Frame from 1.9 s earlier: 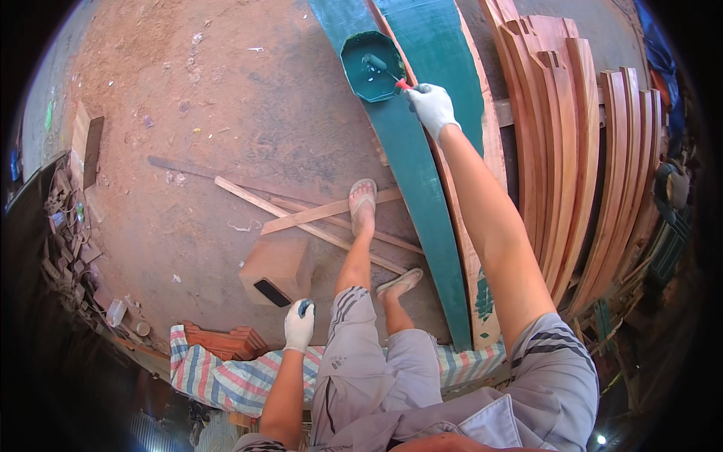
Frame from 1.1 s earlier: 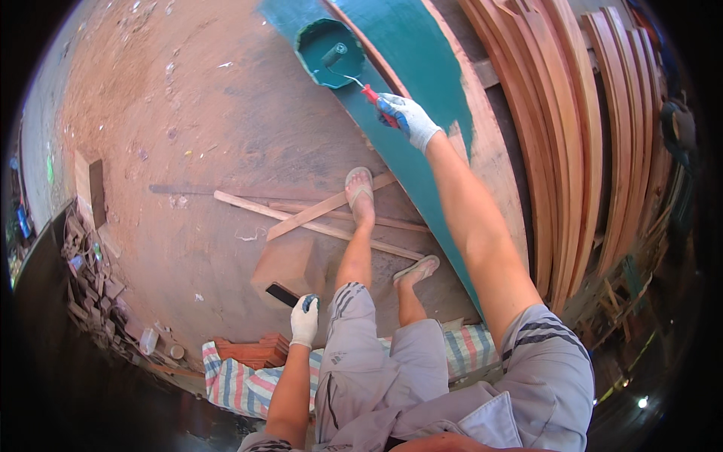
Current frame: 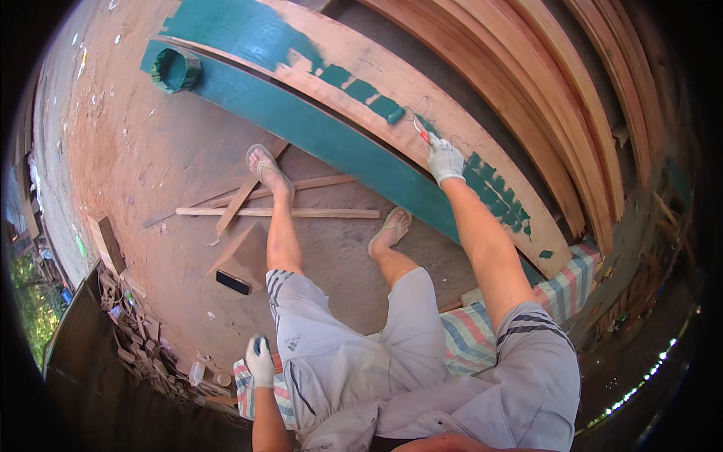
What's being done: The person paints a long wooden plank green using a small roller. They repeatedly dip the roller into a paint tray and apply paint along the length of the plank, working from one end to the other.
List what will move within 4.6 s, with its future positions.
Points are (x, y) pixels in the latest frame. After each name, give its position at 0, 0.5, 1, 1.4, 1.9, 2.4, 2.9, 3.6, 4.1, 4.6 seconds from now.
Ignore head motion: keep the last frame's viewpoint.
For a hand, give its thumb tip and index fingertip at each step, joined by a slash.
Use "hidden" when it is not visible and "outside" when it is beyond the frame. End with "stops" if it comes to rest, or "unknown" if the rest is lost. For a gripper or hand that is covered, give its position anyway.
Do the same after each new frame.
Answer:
small paint roller with red handle: (412, 120) (373, 91) (361, 82) (404, 104) (401, 88) (386, 89) (330, 59) (380, 84) (334, 66) (380, 89)
left hand: (263, 340)/(261, 335) (315, 351)/(316, 350) (338, 344)/(342, 344) (302, 308)/(305, 302) (324, 230)/(321, 230) (306, 186)/(311, 187) (281, 156)/(283, 159) (353, 245)/(354, 229) (350, 240)/(352, 222) (346, 230)/(348, 211)
right hand: (429, 144)/(430, 133) (391, 106)/(392, 98) (372, 96)/(376, 88) (416, 121)/(421, 114) (413, 107)/(416, 101) (401, 109)/(402, 101) (359, 69)/(360, 64) (395, 101)/(401, 97) (357, 78)/(360, 75) (404, 110)/(407, 105)

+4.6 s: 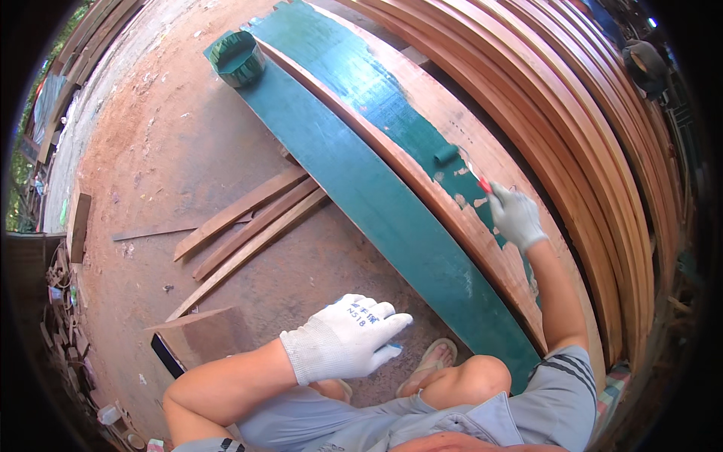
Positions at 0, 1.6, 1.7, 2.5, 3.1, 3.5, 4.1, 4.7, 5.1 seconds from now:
small paint roller with red handle: (467, 166) (473, 201) (481, 208) (407, 114) (474, 197) (492, 186) (504, 210) (400, 97) (397, 93)
left hand: (395, 352)/(405, 320) (397, 359)/(412, 326) (395, 359)/(410, 327) (397, 356)/(405, 328) (398, 355)/(409, 326) (394, 363)/(403, 335) (386, 355)/(395, 326) (400, 352)/(406, 324) (400, 333)/(401, 307)
right hand: (493, 196)/(493, 194) (493, 227)/(493, 214) (501, 239)/(500, 225) (428, 132)/(432, 133) (497, 227)/(498, 213) (514, 219)/(514, 211) (520, 242)/(521, 229) (425, 113)/(432, 119) (414, 110)/(419, 114)

